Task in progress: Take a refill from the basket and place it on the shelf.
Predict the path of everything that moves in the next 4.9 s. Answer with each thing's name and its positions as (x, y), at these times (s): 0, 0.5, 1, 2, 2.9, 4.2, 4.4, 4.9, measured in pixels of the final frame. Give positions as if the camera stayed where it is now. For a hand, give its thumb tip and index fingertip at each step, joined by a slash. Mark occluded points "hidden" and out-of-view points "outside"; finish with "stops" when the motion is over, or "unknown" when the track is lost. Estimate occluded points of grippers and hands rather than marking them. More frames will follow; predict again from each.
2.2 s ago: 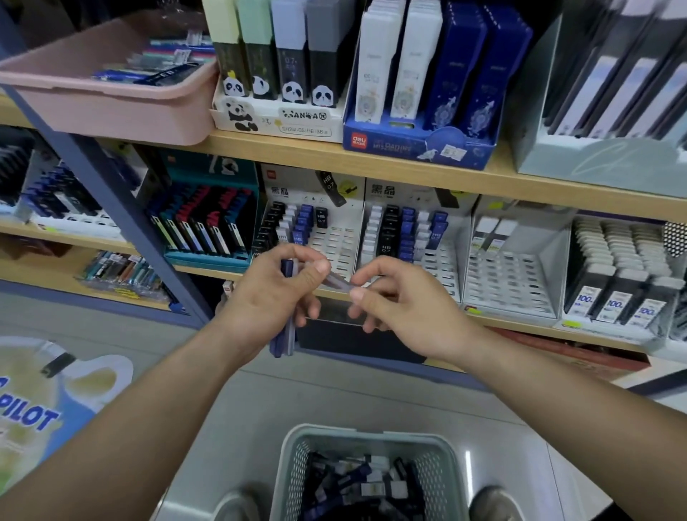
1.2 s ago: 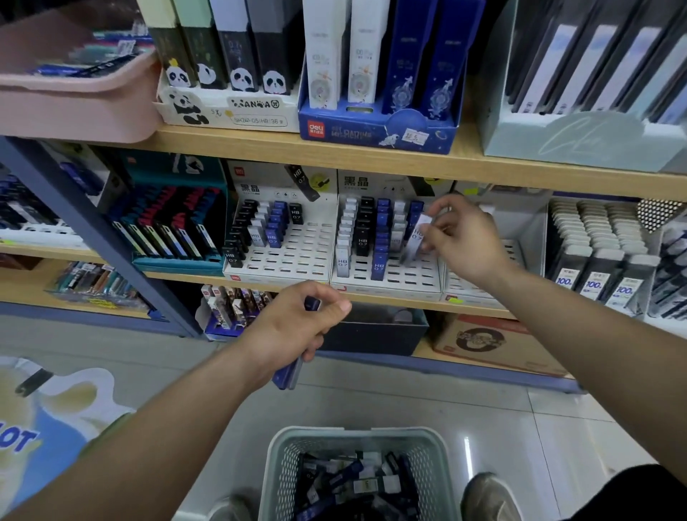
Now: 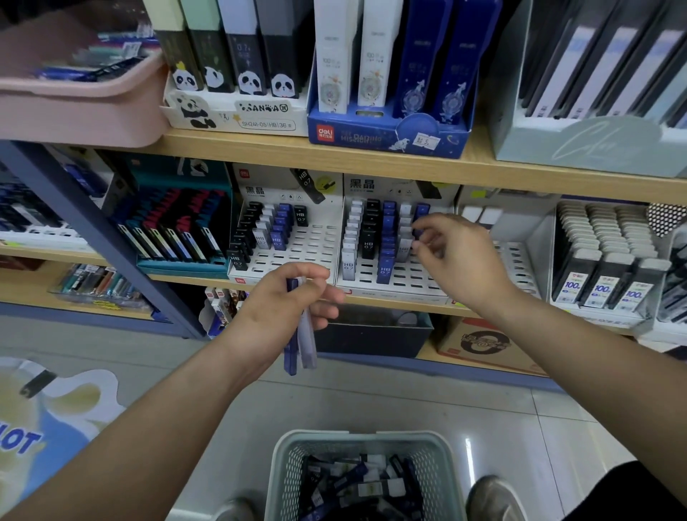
pale lavender refill case: (307, 336) (336, 323) (366, 307) (412, 249) (409, 253) (403, 254) stops
blue HB refill case: (291, 342) (320, 334) (290, 378) (302, 350) (302, 320) (343, 281) (352, 295) (414, 269)
left hand: (321, 277)/(328, 274) (341, 257)/(353, 259) (348, 298)/(351, 302) (320, 319)/(330, 310) (319, 296)/(330, 275) (338, 280)/(336, 280) (354, 285)/(353, 286) (386, 287)/(378, 275)
right hand: (417, 242)/(413, 231) (337, 335)/(332, 332) (363, 331)/(367, 273) (418, 240)/(420, 232) (414, 244)/(412, 236) (378, 303)/(376, 294) (370, 302)/(370, 303) (426, 245)/(426, 239)

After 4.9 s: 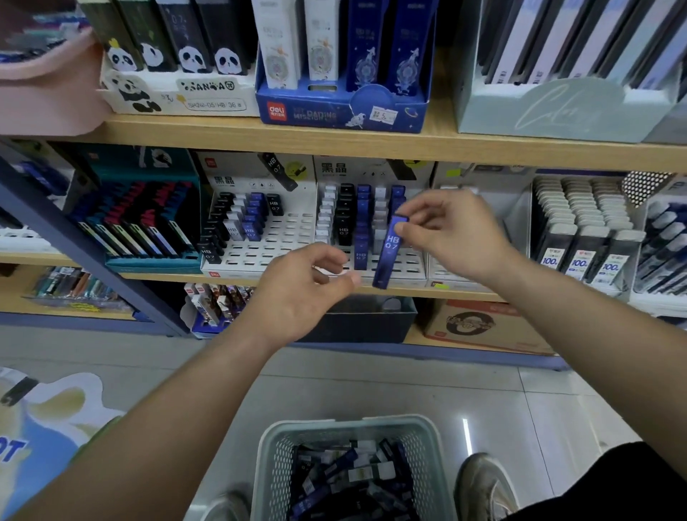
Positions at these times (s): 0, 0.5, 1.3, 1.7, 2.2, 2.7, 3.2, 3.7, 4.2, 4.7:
blue HB refill case: (389, 252) (402, 215) (397, 218) stops
blue HB refill case: hidden hidden hidden hidden hidden (340, 464) (341, 466) (344, 478) (340, 485) (336, 480)
left hand: (357, 272)/(349, 260) (346, 285)/(340, 272) (335, 293)/(331, 281) (331, 373)/(323, 349) (324, 517)/(313, 479) (343, 479)/(328, 439) (335, 478)/(329, 449) (345, 487)/(333, 456) (354, 505)/(340, 465) (355, 501)/(345, 471)
right hand: (397, 227)/(397, 220) (413, 206)/(411, 199) (403, 220)/(402, 197) (419, 313)/(417, 284) (380, 495)/(377, 460) (356, 483)/(367, 439) (359, 471)/(363, 441) (345, 493)/(355, 465) (358, 509)/(364, 469) (358, 499)/(359, 460)

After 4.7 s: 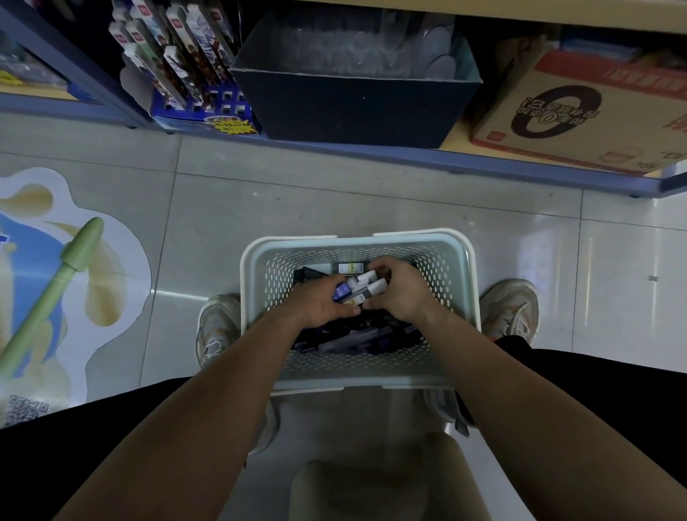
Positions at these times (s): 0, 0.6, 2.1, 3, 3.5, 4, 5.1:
black refill case: hidden hidden (486, 200) outside outside outside outside
white-capped clear refill case: hidden hidden (346, 36) outside outside outside hidden
white-capped clear refill case: hidden hidden (269, 369) outside outside outside (45, 20)
blue HB refill case: (341, 291) (336, 292) (248, 199) outside outside outside hidden
left hand: (361, 311)/(351, 284) (364, 310)/(358, 297) (401, 279)/(371, 226) outside outside outside unknown
right hand: (364, 309)/(368, 275) (371, 296)/(364, 278) (522, 160)/(517, 89) outside outside outside unknown

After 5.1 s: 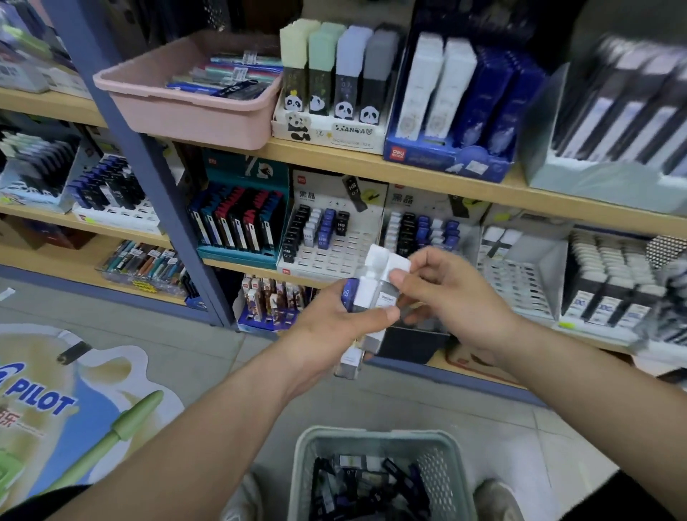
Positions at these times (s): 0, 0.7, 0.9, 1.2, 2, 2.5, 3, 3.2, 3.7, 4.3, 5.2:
white-capped clear refill case: (384, 301) (472, 289) (514, 281) (533, 248) (528, 247) (532, 247) stops
white-capped clear refill case: (376, 261) (464, 261) (468, 262) (484, 260) (483, 261) (468, 254) (483, 267) (485, 277) (510, 268) (568, 251) (553, 251)
white-capped clear refill case: (351, 356) (416, 339) (420, 338) (435, 335) (435, 336) (422, 331) (426, 349) (421, 359) (418, 343) (436, 338) (428, 333)
blue HB refill case: (349, 293) (415, 289) (419, 290) (434, 288) (431, 289) (417, 283) (427, 293) (428, 302) (419, 290) (435, 288) (424, 284)
left hand: (401, 313)/(393, 292) (456, 305)/(446, 300) (458, 304)/(445, 300) (471, 300)/(460, 298) (467, 299)/(460, 299) (456, 293)/(447, 293) (469, 313)/(462, 302) (467, 330)/(458, 314) (454, 307)/(448, 304) (468, 303)/(460, 301) (460, 296)/(452, 294)
right hand: (390, 274)/(400, 279) (486, 266)/(490, 257) (531, 263)/(534, 260) (546, 244)/(546, 249) (550, 237)/(545, 230) (523, 252)/(517, 241) (465, 264)/(465, 263) (459, 270)/(453, 273) (513, 251)/(509, 253) (566, 247)/(562, 247) (563, 242)/(560, 237)

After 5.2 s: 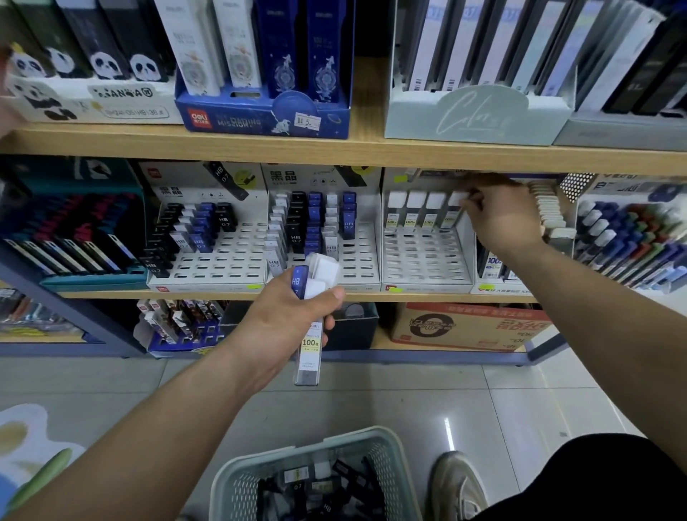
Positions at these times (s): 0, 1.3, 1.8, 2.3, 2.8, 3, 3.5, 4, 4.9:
white-capped clear refill case: (311, 341) (306, 312) (409, 238) (401, 211) (394, 211) stops
white-capped clear refill case: (327, 273) (267, 284) (303, 283) (309, 280) (305, 281) (302, 281) (305, 278) (313, 278) (422, 213)
white-capped clear refill case: hidden hidden hidden hidden hidden hidden (291, 257) (294, 264) (310, 287)
blue HB refill case: (299, 281) (243, 267) (281, 278) (287, 280) (282, 281) (279, 282) (280, 281) (280, 281) (289, 285)
left hand: (344, 287)/(337, 285) (286, 263)/(284, 264) (317, 288)/(311, 280) (324, 291)/(319, 282) (320, 292)/(315, 282) (317, 292)/(311, 284) (318, 290)/(313, 284) (317, 288)/(317, 278) (324, 298)/(319, 289)
right hand: (468, 196)/(466, 191) (305, 329)/(289, 282) (412, 226)/(420, 204) (406, 202)/(407, 201) (411, 195)/(400, 188) (408, 200)/(398, 192) (358, 223)/(353, 221) (321, 259)/(321, 247) (431, 202)/(428, 196)

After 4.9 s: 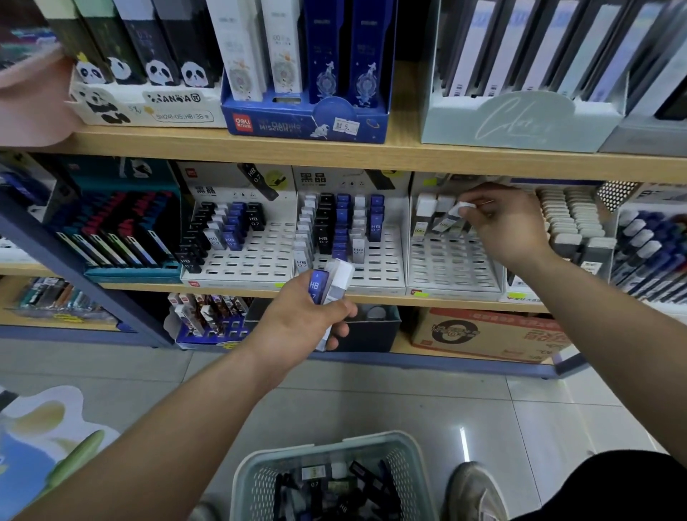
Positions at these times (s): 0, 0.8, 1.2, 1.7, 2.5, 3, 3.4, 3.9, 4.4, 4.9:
white-capped clear refill case: (338, 288) (339, 291) (339, 290) (340, 286) (465, 215) (471, 222) (462, 218) (463, 219) (455, 219) (455, 219)
pale lavender refill case: (331, 269) (332, 270) (332, 271) (339, 278) (349, 288) (357, 282) (358, 282) (352, 278) (326, 284) (286, 287)
blue HB refill case: (318, 286) (319, 289) (318, 289) (319, 282) (333, 290) (343, 289) (344, 293) (338, 291) (300, 286) (250, 292)
left hand: (351, 300)/(347, 290) (351, 305)/(347, 297) (351, 305)/(349, 296) (353, 294)/(356, 286) (366, 300)/(361, 301) (359, 302)/(361, 300) (357, 304)/(366, 292) (356, 299)/(361, 287) (320, 286)/(330, 285) (266, 294)/(280, 293)
right hand: (462, 206)/(459, 201) (466, 199)/(454, 192) (458, 210)/(448, 199) (353, 264)/(348, 260) (479, 201)/(475, 206) (481, 212)/(478, 203) (474, 206)/(467, 199) (473, 220)/(469, 199) (330, 260)/(323, 266) (295, 257)/(291, 255)

